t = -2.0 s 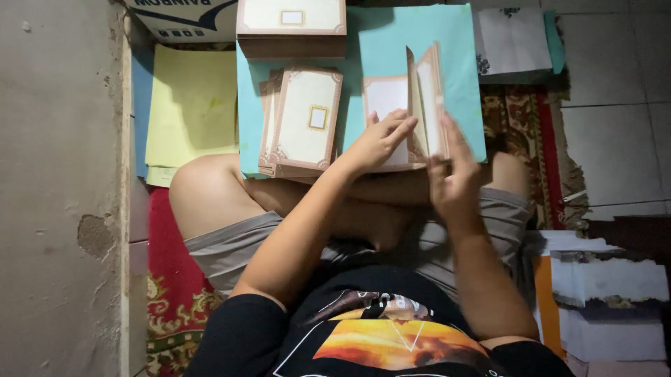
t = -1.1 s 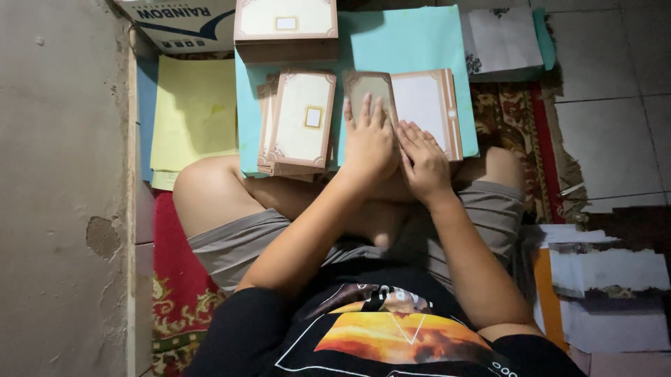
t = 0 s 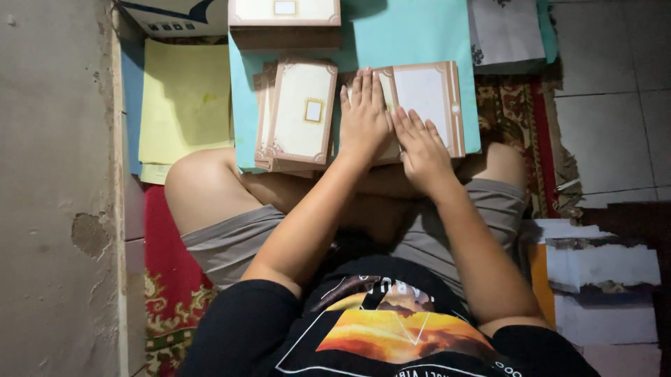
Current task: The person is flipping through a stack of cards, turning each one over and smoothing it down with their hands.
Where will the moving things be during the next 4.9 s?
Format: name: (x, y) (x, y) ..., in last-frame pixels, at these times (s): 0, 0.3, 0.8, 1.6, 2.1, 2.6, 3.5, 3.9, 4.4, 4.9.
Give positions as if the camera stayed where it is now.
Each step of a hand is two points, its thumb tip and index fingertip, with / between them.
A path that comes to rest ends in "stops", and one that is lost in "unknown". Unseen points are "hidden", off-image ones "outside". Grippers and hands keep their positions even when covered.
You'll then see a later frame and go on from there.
left hand: (391, 108)/(373, 76) (387, 108)/(373, 75) (392, 106)/(392, 76) (390, 109)/(385, 76) (392, 92)/(387, 62) (393, 105)/(390, 73) (393, 90)/(384, 60) (396, 119)/(393, 87) (396, 131)/(389, 97) (387, 142)/(397, 117)
right hand: (407, 152)/(395, 113) (389, 106)/(383, 71) (410, 154)/(397, 124) (405, 133)/(396, 101) (408, 149)/(400, 117) (398, 113)/(392, 80) (412, 155)/(402, 119) (401, 118)/(397, 85) (402, 115)/(398, 84) (406, 104)/(407, 78)

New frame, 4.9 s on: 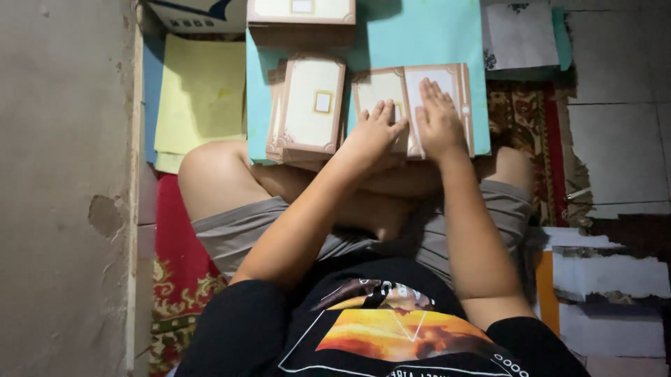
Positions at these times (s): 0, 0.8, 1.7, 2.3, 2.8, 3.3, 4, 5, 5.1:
stack of unfolded brown-bordered cards: (426, 111) (426, 111) (459, 99) (468, 105) (446, 116) stops
cream card with brown border: (380, 115) (357, 101) stops
cream card with brown border: hidden (419, 113) (442, 101) (450, 106) (431, 117) stops
left hand: (396, 145)/(407, 121) (391, 160)/(397, 120) (409, 102)/(356, 60) (401, 113)/(408, 101) (398, 124)/(392, 101) (394, 125)/(386, 108) (398, 124)/(386, 110) (407, 133)/(438, 112) (413, 131)/(437, 111)
right hand: (417, 109)/(420, 83) (446, 108)/(443, 94) (492, 129)/(499, 118) (481, 124)/(479, 127) (474, 127)/(478, 124) (478, 128)/(479, 132) (491, 118)/(489, 124) (483, 119)/(483, 117) (482, 123)/(484, 115)

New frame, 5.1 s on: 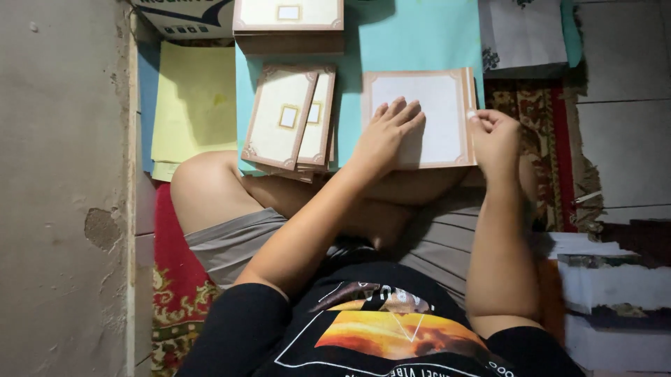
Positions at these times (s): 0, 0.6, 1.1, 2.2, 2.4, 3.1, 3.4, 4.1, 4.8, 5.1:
cream card with brown border: (417, 118) (420, 114) (402, 114) (379, 118) (381, 117) (378, 122) (378, 120) (378, 123) (302, 93) (295, 109)
left hand: (403, 133)/(426, 112) (413, 137)/(416, 106) (392, 112)/(403, 87) (392, 124)/(393, 91) (394, 124)/(388, 89) (398, 114)/(401, 81) (401, 116)/(394, 87) (402, 156)/(406, 130) (322, 148)/(323, 116) (372, 163)/(370, 125)
right hand: (472, 121)/(475, 113) (471, 124)/(473, 102) (427, 149)/(421, 130) (408, 110)/(399, 78) (410, 158)/(401, 122) (411, 141)/(406, 107) (407, 148)/(407, 116) (429, 89)/(422, 62) (429, 80)/(419, 71) (429, 80)/(419, 73)

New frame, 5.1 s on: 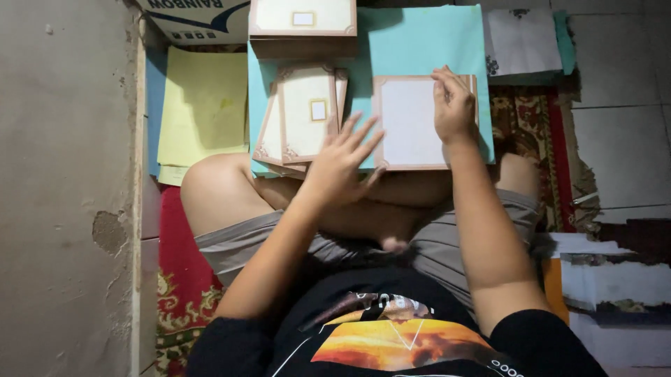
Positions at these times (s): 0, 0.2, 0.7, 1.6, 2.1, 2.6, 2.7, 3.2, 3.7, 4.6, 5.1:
cream card with brown border: (421, 123) (421, 123) (420, 120) (416, 118) (391, 122) (389, 122) (390, 123) (389, 122) (388, 121) (386, 118) (384, 126)
left hand: (383, 167)/(382, 129) (421, 145)/(425, 116) (425, 147)/(422, 109) (420, 121)/(425, 109) (393, 111)/(366, 72) (408, 131)/(406, 97) (408, 132)/(407, 98) (407, 130)/(404, 95) (404, 128)/(402, 94) (411, 108)/(413, 74) (403, 118)/(400, 86)
right hand: (440, 84)/(430, 76) (445, 83)/(435, 80) (461, 131)/(476, 117) (437, 139)/(431, 124) (418, 149)/(413, 121) (422, 137)/(412, 103) (420, 118)/(412, 87) (422, 164)/(412, 126) (416, 121)/(411, 89) (420, 154)/(419, 121) (404, 116)/(413, 83)

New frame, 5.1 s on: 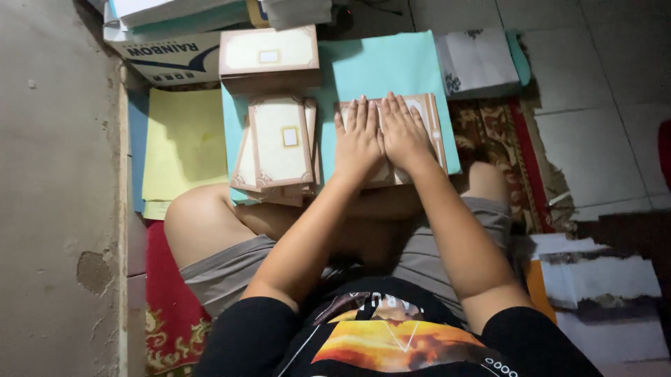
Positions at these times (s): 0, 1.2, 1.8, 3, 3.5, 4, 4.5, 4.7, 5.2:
cream card with brown border: (363, 142) (364, 140) (367, 138) (289, 136) stops
left hand: (379, 132)/(373, 104) (382, 132)/(373, 103) (381, 181)/(398, 161) (395, 161)/(389, 126) (396, 161)/(388, 128) (394, 133)/(391, 126) (391, 131)/(388, 125) (387, 129)/(391, 126) (380, 127)/(388, 119)
right hand: (381, 131)/(384, 101) (408, 137)/(413, 112) (419, 136)/(420, 113) (402, 139)/(419, 115) (434, 135)/(441, 122) (412, 144)/(396, 125) (434, 148)/(433, 111) (427, 151)/(414, 117) (399, 151)/(394, 129)

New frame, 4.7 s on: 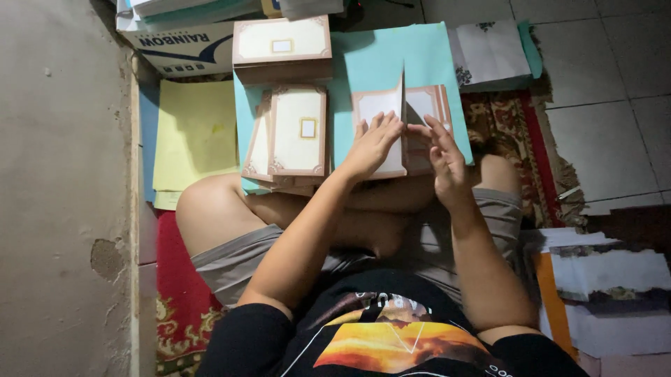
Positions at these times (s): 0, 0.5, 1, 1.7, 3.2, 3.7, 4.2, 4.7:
cream card with brown border: (396, 126) (392, 124) (374, 130) (368, 134) (364, 125) (368, 134) stops
left hand: (396, 124)/(400, 121) (389, 122)/(397, 114) (386, 125)/(393, 102) (384, 127)/(374, 97) (383, 129)/(373, 94) (383, 137)/(376, 102) (392, 113)/(390, 90) (387, 149)/(384, 118)
right hand: (440, 149)/(426, 113) (408, 148)/(403, 124) (404, 155)/(398, 138) (400, 148)/(389, 119) (400, 144)/(388, 112) (391, 107)/(383, 80) (401, 172)/(398, 147) (397, 110)/(388, 91)

